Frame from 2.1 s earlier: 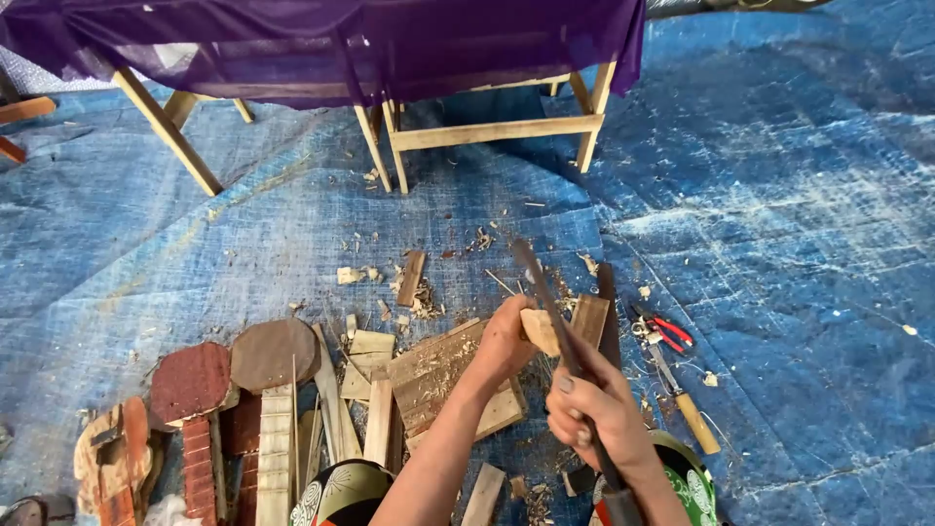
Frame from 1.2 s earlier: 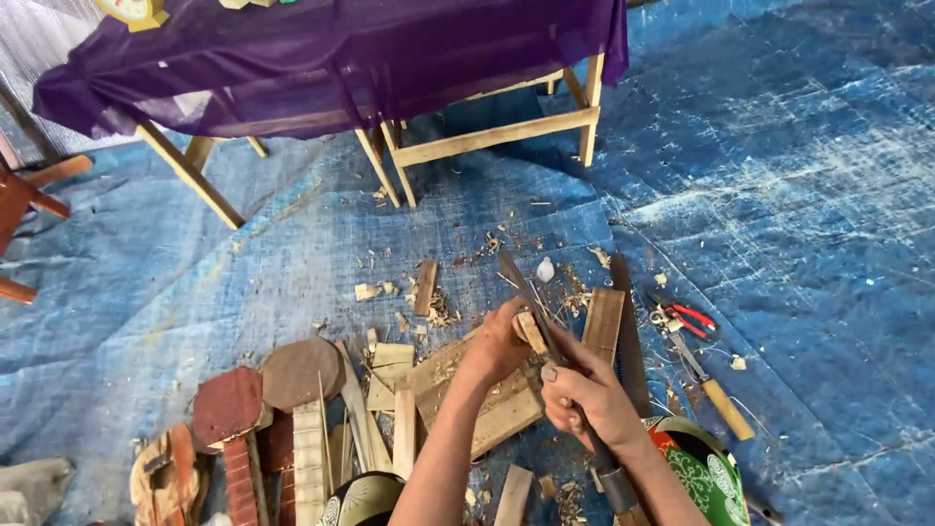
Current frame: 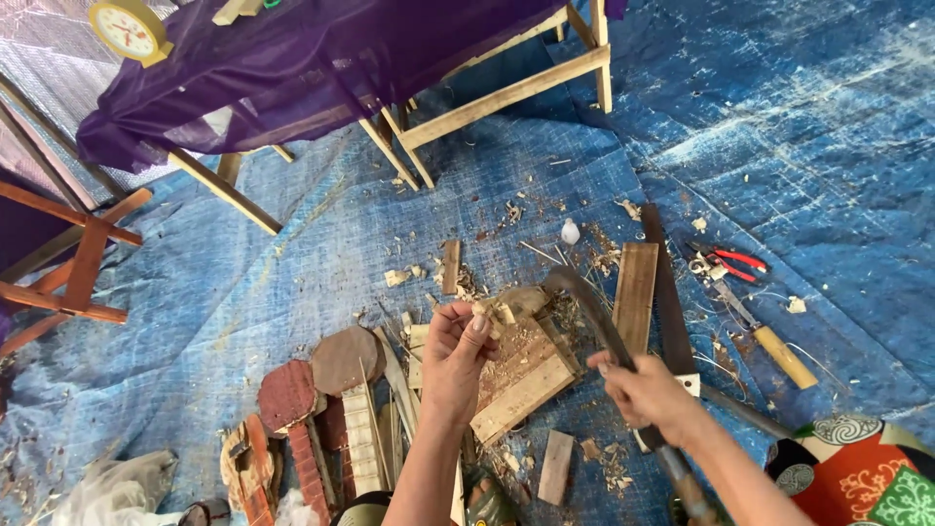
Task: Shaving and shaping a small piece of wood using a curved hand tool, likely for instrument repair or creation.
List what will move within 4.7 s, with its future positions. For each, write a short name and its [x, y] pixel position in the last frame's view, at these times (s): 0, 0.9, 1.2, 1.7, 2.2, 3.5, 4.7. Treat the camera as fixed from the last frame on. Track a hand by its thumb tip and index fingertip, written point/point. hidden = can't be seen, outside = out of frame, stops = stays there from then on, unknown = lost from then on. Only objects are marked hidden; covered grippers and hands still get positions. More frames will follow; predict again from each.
curved billhook knife: [619, 355] [552, 366] [555, 367] [552, 367] [553, 367] [557, 367] [562, 365]
pale carved wooden piece: [504, 311] [508, 320] [509, 324] [508, 322] [512, 321] [515, 324] [522, 323]
left hand: [480, 321]/[475, 310] [502, 327]/[493, 318] [506, 330]/[495, 321] [507, 330]/[494, 322] [509, 328]/[498, 321] [511, 332]/[500, 325] [521, 333]/[507, 321]
right hand: [602, 368]/[587, 366] [539, 383]/[534, 389] [538, 383]/[544, 401] [536, 382]/[537, 396] [541, 379]/[533, 374] [540, 384]/[547, 401] [545, 383]/[546, 394]

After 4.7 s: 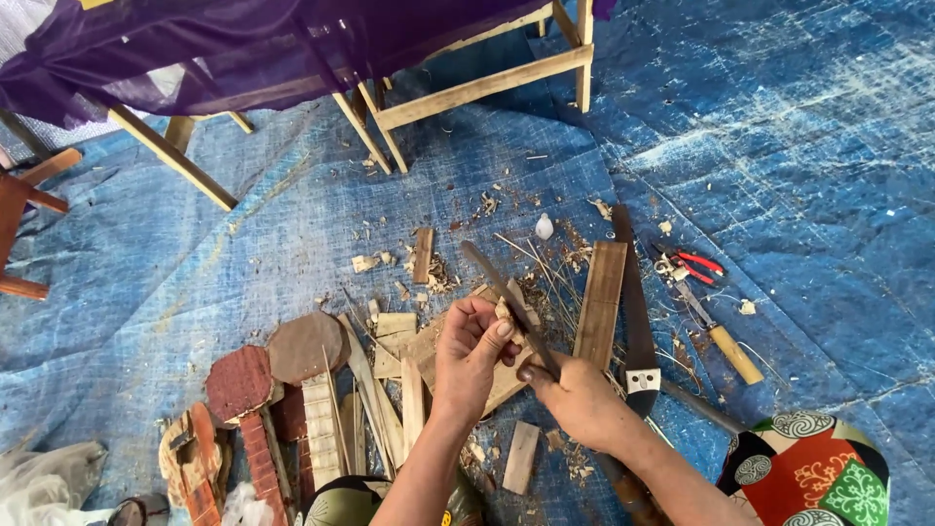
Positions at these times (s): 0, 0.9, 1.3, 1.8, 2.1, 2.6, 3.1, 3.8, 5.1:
curved billhook knife: [545, 358] [548, 353] [543, 357] [562, 356] [543, 356] [541, 359] [560, 357] [563, 350] [554, 345]
right hand: [528, 376]/[528, 387] [520, 373]/[514, 390] [527, 375]/[522, 377] [546, 383]/[530, 390] [523, 377]/[525, 394] [524, 378]/[520, 387] [548, 387]/[530, 390] [543, 367]/[541, 323] [562, 344]/[533, 322]

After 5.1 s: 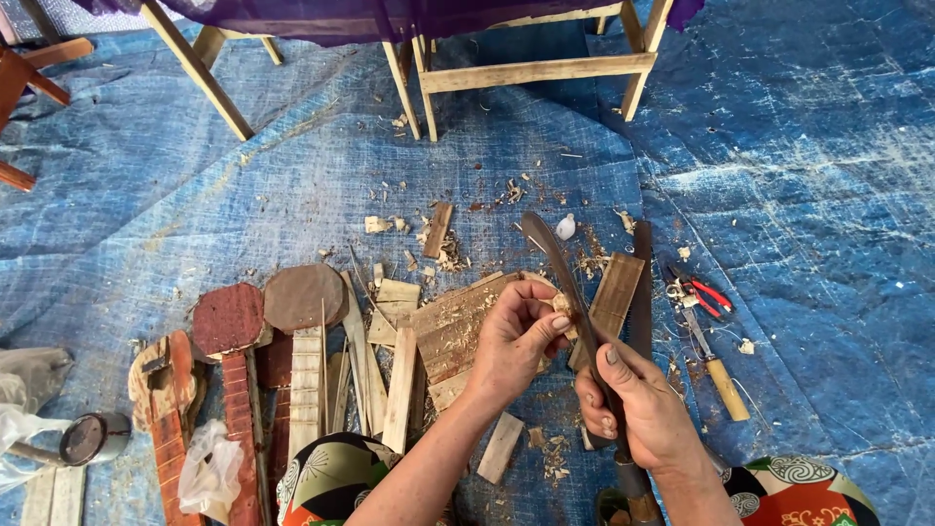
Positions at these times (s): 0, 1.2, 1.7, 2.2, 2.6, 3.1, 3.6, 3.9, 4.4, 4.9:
curved billhook knife: [592, 348] [572, 343] [572, 335] [562, 328] [563, 325] [573, 337] [561, 341] [576, 338] [570, 338] [589, 338]
pale carved wooden piece: [564, 310] [545, 311] [542, 298] [536, 289] [535, 289] [529, 292] [534, 293] [536, 292] stops
left hand: [563, 317]/[554, 299] [547, 317]/[553, 284] [534, 321]/[545, 266] [541, 303]/[544, 278] [532, 306]/[542, 268] [511, 286]/[513, 269] [535, 309]/[524, 286] [536, 307]/[526, 284] stops
right hand: [604, 348]/[571, 319] [580, 343]/[553, 310] [584, 333]/[552, 302] [569, 317]/[542, 288] [576, 322]/[546, 290] [582, 297]/[547, 347] [558, 366]/[559, 357] [557, 352]/[550, 364] [565, 362]/[562, 358] [575, 359]/[566, 363]

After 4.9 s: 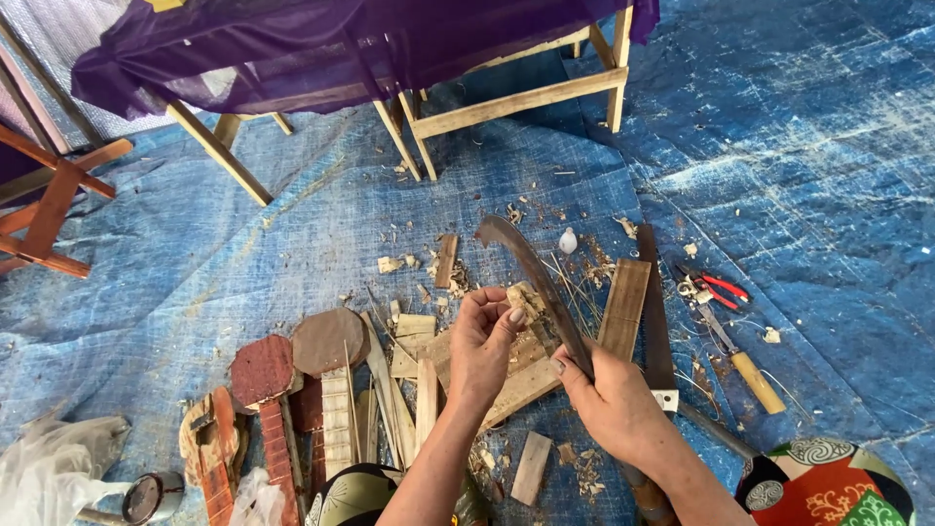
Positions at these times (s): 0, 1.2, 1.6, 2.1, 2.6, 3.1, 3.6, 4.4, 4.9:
curved billhook knife: [574, 345] [555, 353] [571, 345] [559, 347] [558, 345] [561, 353] [548, 347] stops
pale carved wooden piece: [524, 304] [519, 303] [520, 305] [517, 305] [515, 306] [520, 309] [509, 304] stops
left hand: [519, 315]/[506, 296] [516, 311]/[504, 296] [516, 313]/[504, 299] [514, 314]/[503, 296] [515, 314]/[505, 297] [518, 316]/[508, 300] [510, 313]/[498, 295] [499, 312]/[487, 295] [502, 316]/[490, 298]
right hand: [563, 367]/[556, 372] [546, 369]/[548, 368] [559, 369]/[553, 376] [544, 364]/[556, 384] [539, 365]/[554, 383] [553, 365]/[555, 375] [538, 366]/[538, 377] stops

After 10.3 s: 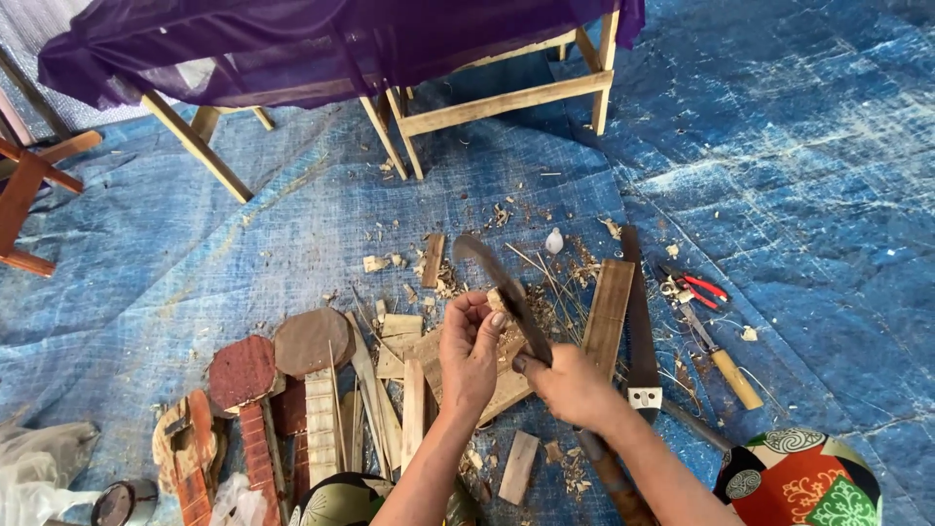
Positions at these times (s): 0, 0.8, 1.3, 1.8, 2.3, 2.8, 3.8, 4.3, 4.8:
curved billhook knife: [539, 346] [542, 344] [537, 347] [546, 350] [549, 346] [543, 348] [564, 339] [550, 345] [547, 344]
right hand: [521, 365]/[534, 385] [520, 361]/[537, 383] [524, 362]/[529, 374] [532, 364]/[530, 368] [532, 363]/[529, 375] [521, 366]/[541, 390] [548, 362]/[535, 371] [525, 354]/[543, 385] [522, 357]/[537, 380]

